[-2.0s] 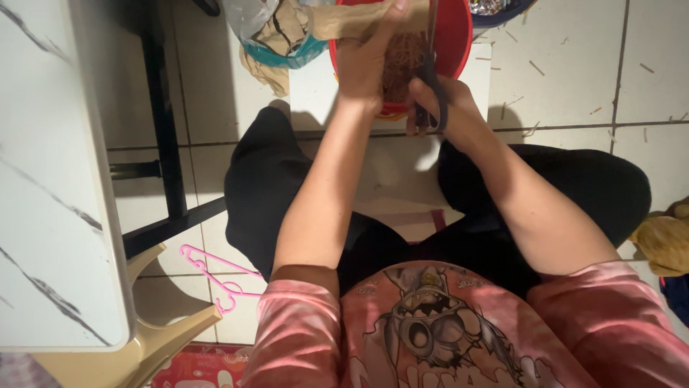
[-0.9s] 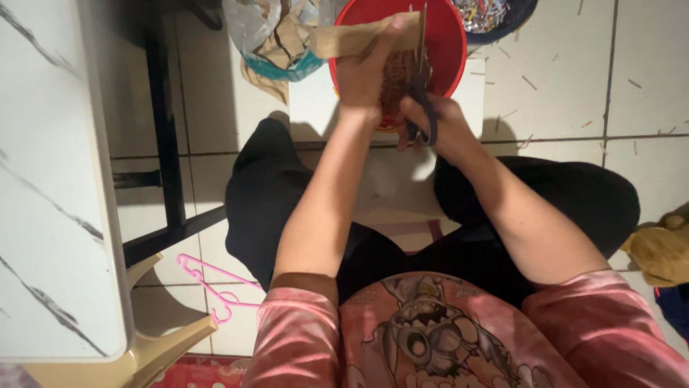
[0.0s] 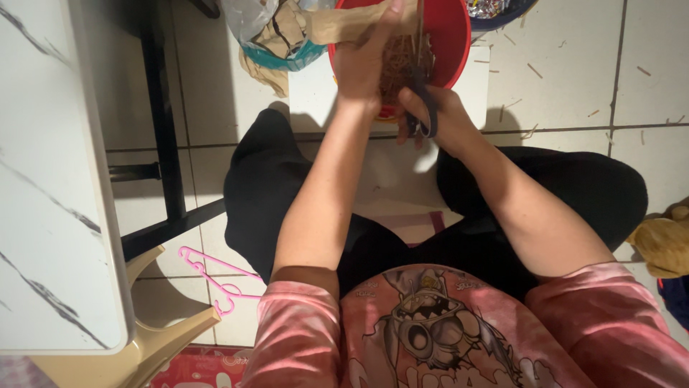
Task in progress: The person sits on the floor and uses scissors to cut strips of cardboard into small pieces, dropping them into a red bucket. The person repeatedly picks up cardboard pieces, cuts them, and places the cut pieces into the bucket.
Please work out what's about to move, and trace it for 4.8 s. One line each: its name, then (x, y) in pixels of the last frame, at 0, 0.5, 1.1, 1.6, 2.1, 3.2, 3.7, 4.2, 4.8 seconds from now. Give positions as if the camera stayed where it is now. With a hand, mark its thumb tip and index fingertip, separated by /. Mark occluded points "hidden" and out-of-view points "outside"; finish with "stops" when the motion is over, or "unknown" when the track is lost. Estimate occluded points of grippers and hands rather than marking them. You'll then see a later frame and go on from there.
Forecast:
dark-handled scissors: (417, 67) (421, 61) (419, 65) (419, 61) (418, 66) (444, 41) (421, 62) stops
brown cardboard strip: (362, 22) (363, 23) (365, 23) (363, 23) (364, 26) (375, 27) (370, 27) stops
left hand: (394, 10)/(395, 20) (393, 13)/(394, 20) (399, 17)/(400, 24) (396, 15)/(395, 25) (398, 17)/(395, 18) (397, 21)/(392, 13) (394, 19)/(389, 15) (387, 21)/(380, 14) (393, 19)/(384, 14)
right hand: (403, 90)/(401, 113) (403, 85)/(417, 116) (405, 85)/(407, 114) (401, 87)/(414, 116) (401, 86)/(404, 113) (433, 55)/(417, 76) (407, 83)/(409, 107) (403, 85)/(417, 115) (403, 85)/(413, 114)

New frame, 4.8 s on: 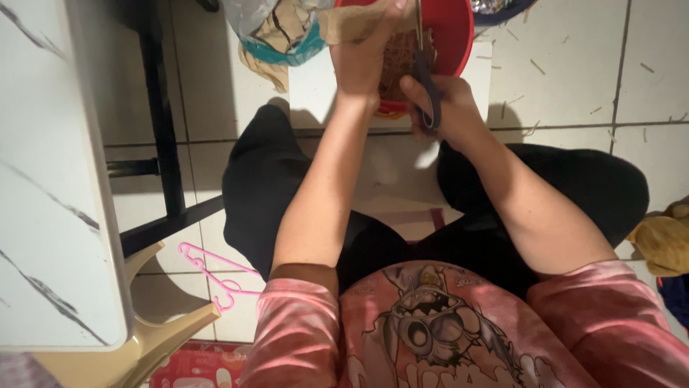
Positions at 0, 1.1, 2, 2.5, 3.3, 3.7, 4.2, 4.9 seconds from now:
dark-handled scissors: (421, 57) (418, 56) (427, 57) (425, 55) (423, 55) (429, 46) (426, 53) (421, 61)
brown cardboard strip: (367, 22) (364, 18) (382, 16) (377, 16) stops
left hand: (396, 12)/(386, 7) (400, 3)/outside (402, 15)/(397, 13) (401, 12)/(395, 11) (402, 13)/(393, 7) (404, 17)/(396, 17) (391, 12)/(391, 11) (399, 10)/(394, 6)
right hand: (405, 80)/(415, 109) (402, 82)/(415, 112) (413, 85)/(404, 107) (410, 80)/(418, 111) (408, 79)/(417, 108) (411, 67)/(416, 92) (416, 73)/(408, 99) (408, 85)/(408, 107)

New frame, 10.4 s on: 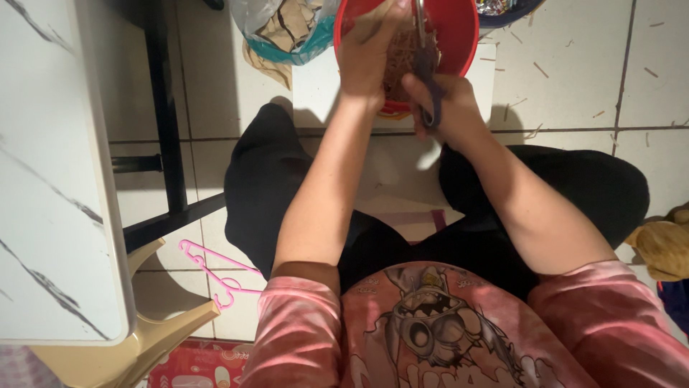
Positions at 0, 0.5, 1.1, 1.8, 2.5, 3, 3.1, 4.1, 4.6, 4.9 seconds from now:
dark-handled scissors: (422, 56) (465, 29) (430, 56) (429, 57) (427, 56) (426, 56) (426, 56) (422, 57) stops
brown cardboard strip: (383, 17) (407, 16) (397, 13) (392, 12) (391, 12) (393, 12) (393, 12) (392, 14) (392, 14) (398, 14)
left hand: (398, 12)/(401, 2) (405, 17)/(406, 23) (399, 11)/(402, 13) (393, 13)/(395, 13) (395, 12)/(397, 15) (400, 14)/(402, 14) (399, 12)/(402, 12) (401, 15)/(404, 15) (393, 12)/(398, 14) (404, 14)/(407, 29)
right hand: (407, 81)/(417, 108) (448, 37)/(435, 64) (414, 79)/(419, 103) (415, 77)/(416, 104) (411, 81)/(419, 109) (409, 80)/(420, 110) (408, 80)/(420, 109) (404, 83)/(421, 112) (408, 85)/(410, 112) (406, 80)/(411, 107)

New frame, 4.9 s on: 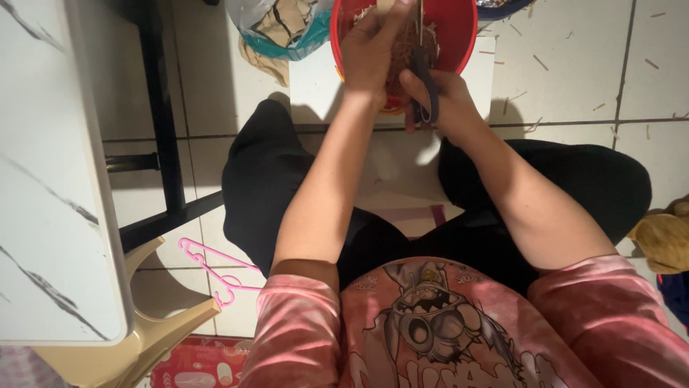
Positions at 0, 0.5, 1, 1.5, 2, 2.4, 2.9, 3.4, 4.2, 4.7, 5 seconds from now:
dark-handled scissors: (418, 54) (419, 50) (462, 24) (429, 51) (429, 48) (420, 57) (424, 48) (420, 53) (450, 24) (434, 44) (424, 47)
brown cardboard strip: (394, 6) (392, 6) (425, 13) (417, 10) (415, 7) (408, 2) outside outside (416, 4) outside outside
left hand: (400, 7)/(404, 22) (396, 8)/(399, 12) (410, 19)/(415, 8) (403, 10)/(406, 4) (401, 11)/(404, 4) (401, 8)/(402, 2) (406, 4)/outside (399, 7)/(398, 1) (410, 19)/(412, 8) (394, 7)/outside (401, 6)/outside
right hand: (403, 74)/(408, 102) (403, 74)/(416, 103) (439, 36)/(433, 49) (413, 73)/(413, 96) (407, 73)/(419, 102) (406, 78)/(405, 101) (405, 73)/(419, 105) (407, 81)/(409, 105) (428, 44)/(427, 64) (424, 57)/(411, 88) (411, 71)/(411, 96)

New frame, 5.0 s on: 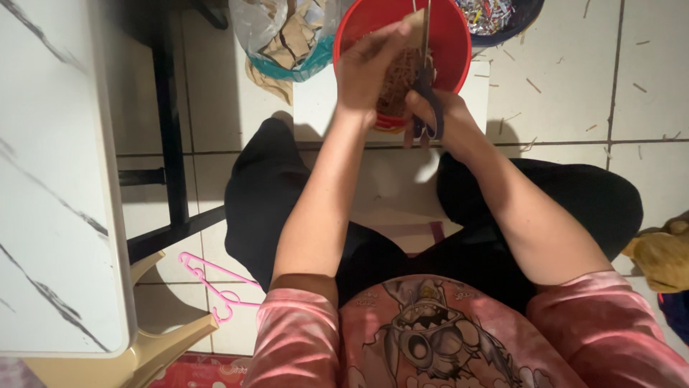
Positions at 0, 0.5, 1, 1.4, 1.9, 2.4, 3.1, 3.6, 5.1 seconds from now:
dark-handled scissors: (422, 72) (423, 68) (418, 74) (420, 76) (417, 75) (422, 74) (419, 77) (423, 79) (430, 52)
brown cardboard strip: (412, 26) (410, 23) (407, 23) (403, 22) (404, 22) (399, 23) (403, 24) (397, 33) hidden
left hand: (400, 35)/(402, 29) (399, 33)/(401, 25) (400, 36)/(400, 28) (397, 35)/(399, 28) (400, 34)/(402, 28) (393, 35)/(398, 28) (401, 42)/(400, 33) (397, 47)/(397, 41) (311, 6)/outside
right hand: (410, 94)/(410, 117) (408, 93)/(419, 120) (407, 97)/(414, 124) (410, 93)/(410, 119) (403, 98)/(415, 125) (412, 93)/(413, 121) (409, 105)/(424, 126) (413, 111)/(434, 129) (421, 88)/(447, 87)

